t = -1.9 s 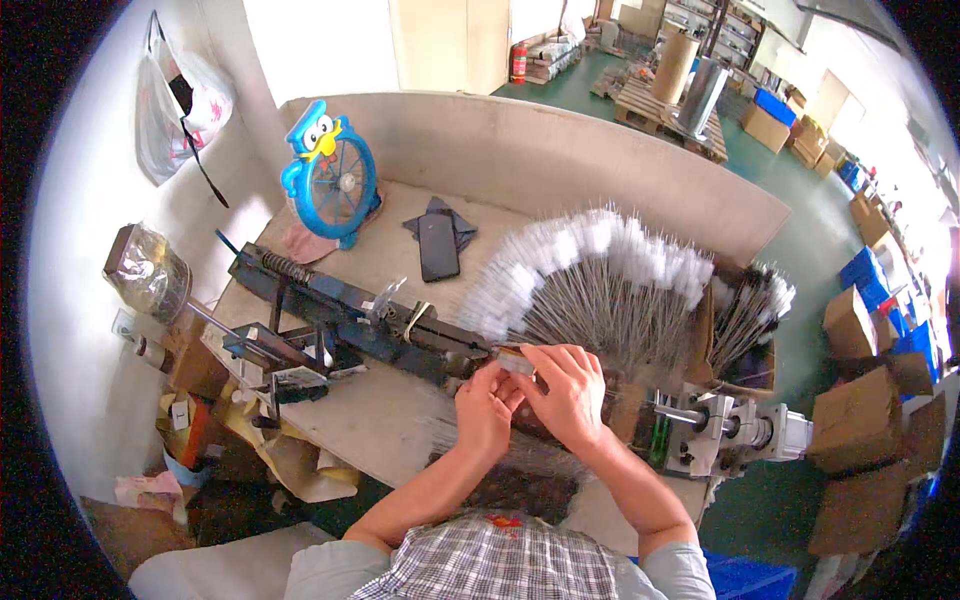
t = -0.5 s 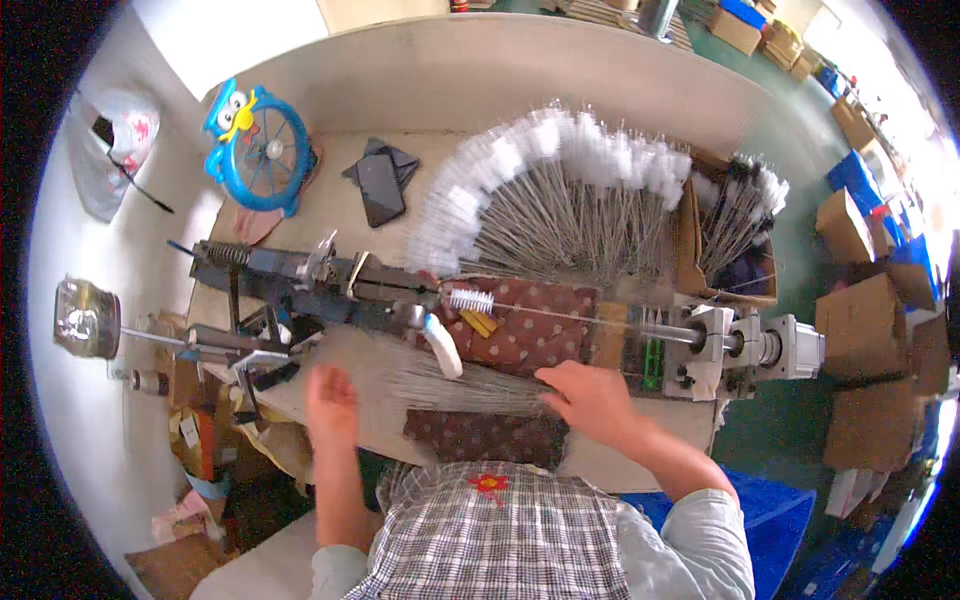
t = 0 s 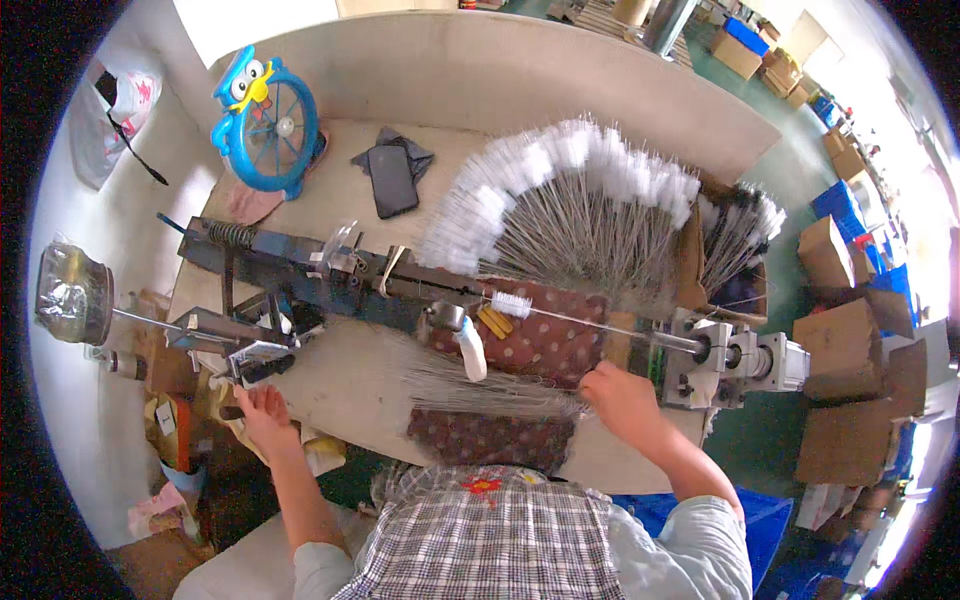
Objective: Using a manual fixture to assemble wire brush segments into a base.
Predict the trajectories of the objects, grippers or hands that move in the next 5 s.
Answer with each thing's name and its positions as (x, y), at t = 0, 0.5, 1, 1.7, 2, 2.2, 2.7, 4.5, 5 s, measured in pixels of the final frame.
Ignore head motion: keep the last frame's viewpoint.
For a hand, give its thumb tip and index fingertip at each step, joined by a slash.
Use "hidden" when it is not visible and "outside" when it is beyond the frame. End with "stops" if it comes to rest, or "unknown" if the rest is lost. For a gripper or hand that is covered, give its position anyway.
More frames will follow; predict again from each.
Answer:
white-wrapped clamp lever: (471, 349) (480, 334) (424, 332) (424, 332) (424, 332) (420, 333) (467, 345) (450, 341) hidden
small yellow bristle holder: (495, 321) (495, 321) (495, 321) (495, 321) (495, 321) (495, 321) (495, 321) (560, 302) (500, 280)
wire brush with white bristles: (562, 316) (562, 316) (599, 351) hidden hidden hidden hidden hidden hidden
wire brush with white bristles: hidden hidden hidden (552, 313) (488, 308) (559, 317) (591, 318) (605, 324) (605, 324)
left hand: (239, 388)/(253, 386) (513, 334)/(520, 349) (569, 398)/(572, 393) (556, 307)/(561, 293) (477, 370)/(475, 359) (412, 341)/(434, 348) (467, 333)/(455, 337) (528, 314)/(538, 323) (474, 303)/(484, 307)
right hand: (589, 396)/(587, 392) (609, 396)/(601, 387) (699, 422)/(697, 415) (635, 335)/(634, 331) (514, 319)/(518, 312) (469, 297)/(476, 293) (487, 301)/(486, 292) (575, 313)/(568, 299) (520, 286)/(523, 281)

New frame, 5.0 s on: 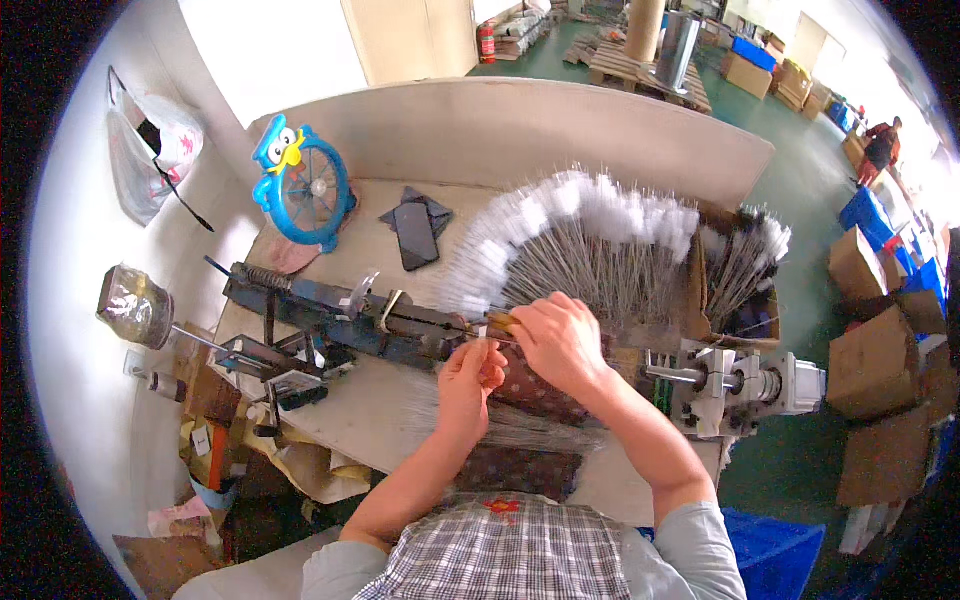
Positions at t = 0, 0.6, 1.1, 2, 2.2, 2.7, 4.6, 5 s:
white-wrapped clamp lever: hidden hidden hidden hidden hidden hidden (484, 378) (449, 372)
small yellow bristle holder: (501, 321) (497, 342) (484, 334) (488, 333) (489, 331) (491, 341) (495, 353) (495, 353)
left hand: (480, 343)/(490, 346) (455, 336)/(487, 332) (482, 342)/(484, 342) (488, 347)/(492, 337) (492, 344)/(489, 341) (432, 342)/(484, 334) (502, 377)/(501, 383) (452, 392)/(480, 416)
right hand: (519, 326)/(523, 322) (489, 349)/(499, 330) (510, 354)/(504, 337) (510, 356)/(509, 333) (509, 355)/(507, 334) (535, 365)/(533, 354) (554, 423)/(557, 417) (574, 426)/(574, 422)

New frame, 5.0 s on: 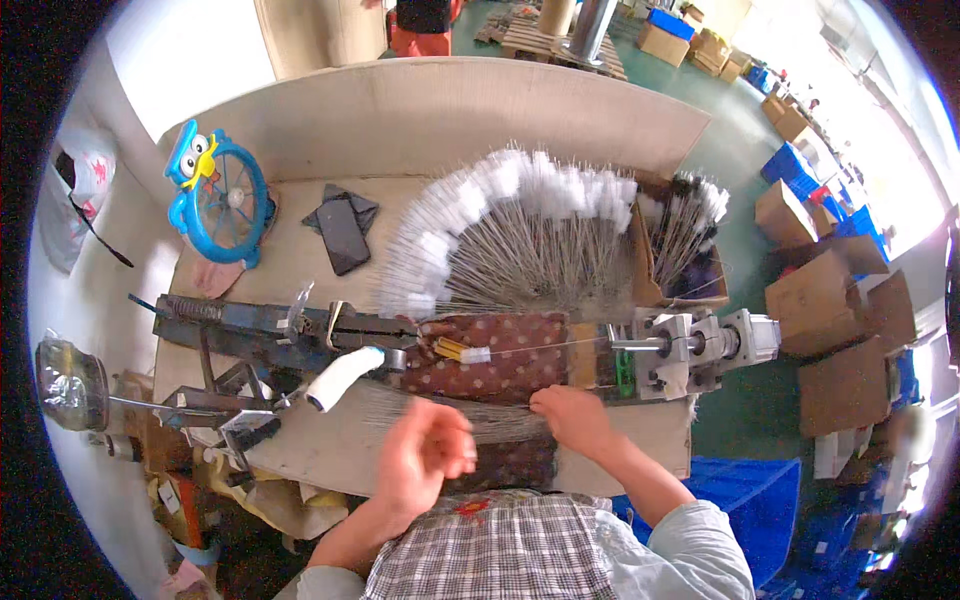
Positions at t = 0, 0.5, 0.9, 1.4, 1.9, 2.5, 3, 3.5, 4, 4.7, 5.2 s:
white-wrapped clamp lever: (342, 376) (342, 376) (342, 376) (342, 376) (342, 376) (446, 389) (428, 384) (424, 387) (424, 387) (424, 387) hidden
small yellow bristle holder: (450, 349) (450, 349) (450, 349) (450, 349) (450, 349) (450, 349) (450, 349) (468, 367) (470, 387) (521, 348) (478, 333)
wire brush with white bristles: (533, 346) (521, 349) (508, 238) hidden hidden hidden hidden hidden hidden hidden hidden
wire brush with white bristles: hidden hidden hidden (569, 288) (498, 333) (525, 341) (500, 339) stops
left hand: (422, 406)/(457, 425) (562, 338)/(564, 327) (537, 278)/(538, 272) (509, 410)/(518, 396) (401, 382)/(436, 394) (422, 371)/(429, 391) (444, 379)/(439, 379) (302, 398)/(313, 401) (288, 402)/(296, 404) (494, 353)/(501, 351) (442, 350)/(452, 351)
right hand: (541, 410)/(540, 406) (544, 424)/(537, 414) (543, 427)/(535, 418) (609, 328)/(609, 319) (540, 349)/(541, 340) (432, 341)/(440, 337) (477, 382)/(471, 375) (468, 377)/(470, 366) (490, 386)/(476, 372) (531, 353)/(525, 336) (499, 338)/(497, 322)

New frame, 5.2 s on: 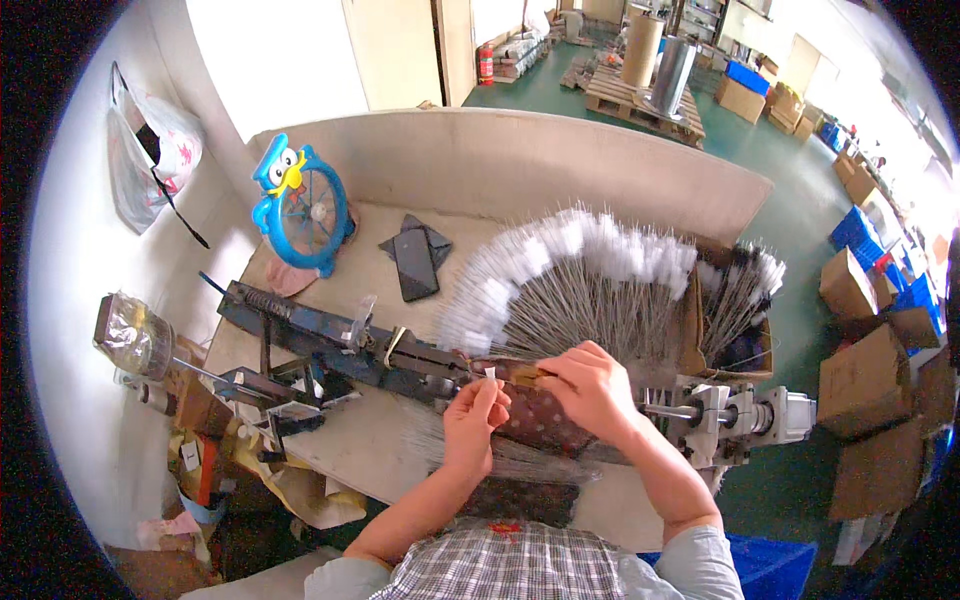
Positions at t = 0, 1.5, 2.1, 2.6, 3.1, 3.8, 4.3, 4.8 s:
small yellow bristle holder: (525, 375) (497, 370) (496, 367) (495, 369) (491, 370) (500, 373) (496, 387) (500, 388)
left hand: (490, 385)/(499, 387) (494, 381)/(495, 380) (485, 382)/(492, 379) (492, 381)/(493, 377) (484, 381)/(491, 377) (484, 382)/(494, 375) (455, 388)/(490, 378) (263, 437)/(279, 439)
right hand: (544, 383)/(544, 368) (525, 395)/(516, 375) (509, 389)/(510, 362) (512, 391)/(511, 373) (506, 392)/(497, 371) (527, 397)/(533, 376) (543, 405)/(545, 390) (569, 462)/(567, 452)

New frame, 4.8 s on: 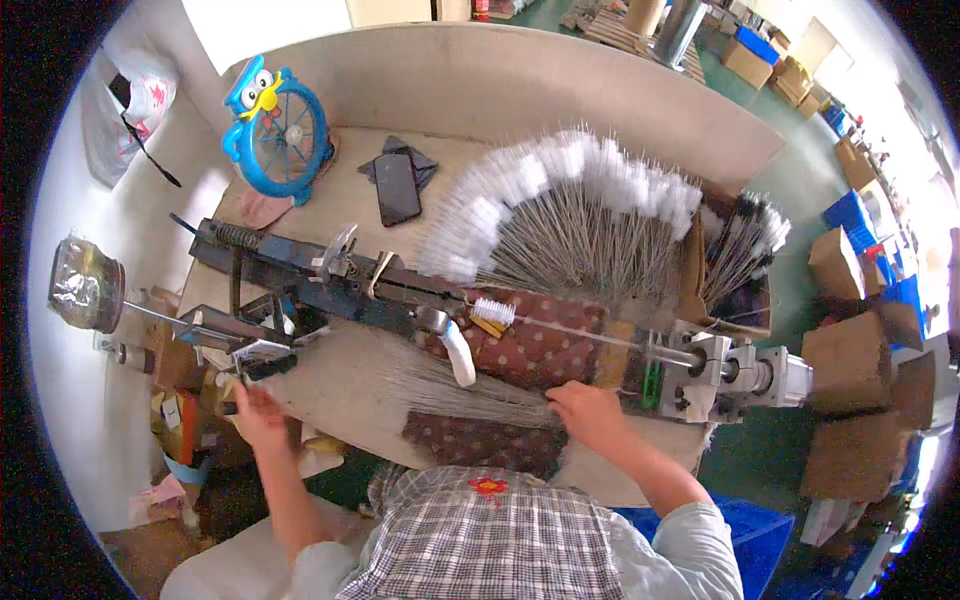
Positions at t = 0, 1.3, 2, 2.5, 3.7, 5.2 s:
white-wrapped clamp lever: (458, 352) (458, 352) (458, 352) (383, 336) (455, 350) (455, 350)
small yellow bristle holder: (486, 324) (486, 324) hidden hidden (488, 337) (500, 295)
wire brush with white bristles: (555, 327) (555, 327) (517, 257) hidden hidden hidden
wire brush with white bristles: hidden hidden (562, 325) (561, 329) (614, 341) (614, 341)
left hand: (237, 384)/(253, 386) (559, 388)/(565, 403) (532, 294)/(537, 274) (383, 331)/(409, 343) (315, 341)/(328, 349) (471, 315)/(482, 320)
right hand: (558, 406)/(556, 395) (723, 346)/(717, 327) (593, 337)/(595, 334) (461, 309)/(471, 307) (505, 348)/(495, 338) (526, 305)/(527, 294)

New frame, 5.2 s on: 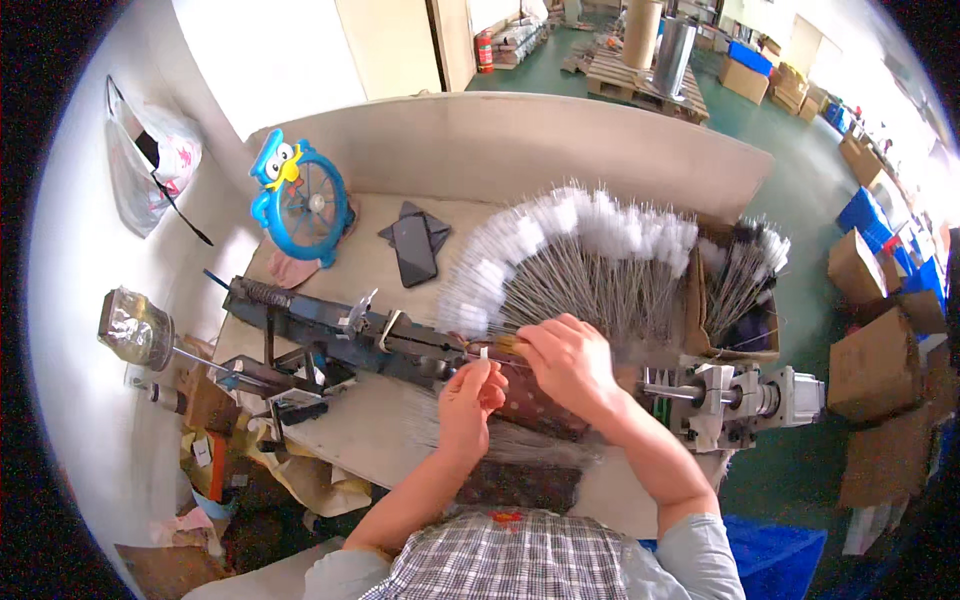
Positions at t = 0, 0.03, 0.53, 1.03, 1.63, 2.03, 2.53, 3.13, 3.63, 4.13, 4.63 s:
small yellow bristle holder: (506, 345) (496, 344) (482, 352) (481, 350) (480, 355) (484, 352) (488, 352) (489, 369) (501, 372) stops
bundle of bare metal wires: (514, 446) (514, 446) (514, 446) (514, 446) (514, 446) (514, 446) (514, 446) (514, 446) (514, 446) (514, 446) (484, 436)
left hand: (479, 365)/(491, 368) (480, 364)/(491, 368) (462, 351)/(496, 359) (474, 362)/(476, 362) (480, 367)/(480, 365) (483, 363)/(488, 364) (481, 361)/(488, 358) (439, 367)/(485, 358) (276, 427)/(291, 431) (321, 423)/(329, 413) (419, 431)/(416, 412)
right hand: (527, 353)/(528, 343) (516, 347)/(517, 337) (497, 358)/(502, 346) (495, 375)/(488, 352) (500, 378)/(496, 358) (510, 377)/(506, 355) (504, 372)/(503, 348) (528, 379)/(528, 369) (513, 436)/(510, 422) (530, 444)/(535, 432) (558, 462)/(555, 437)

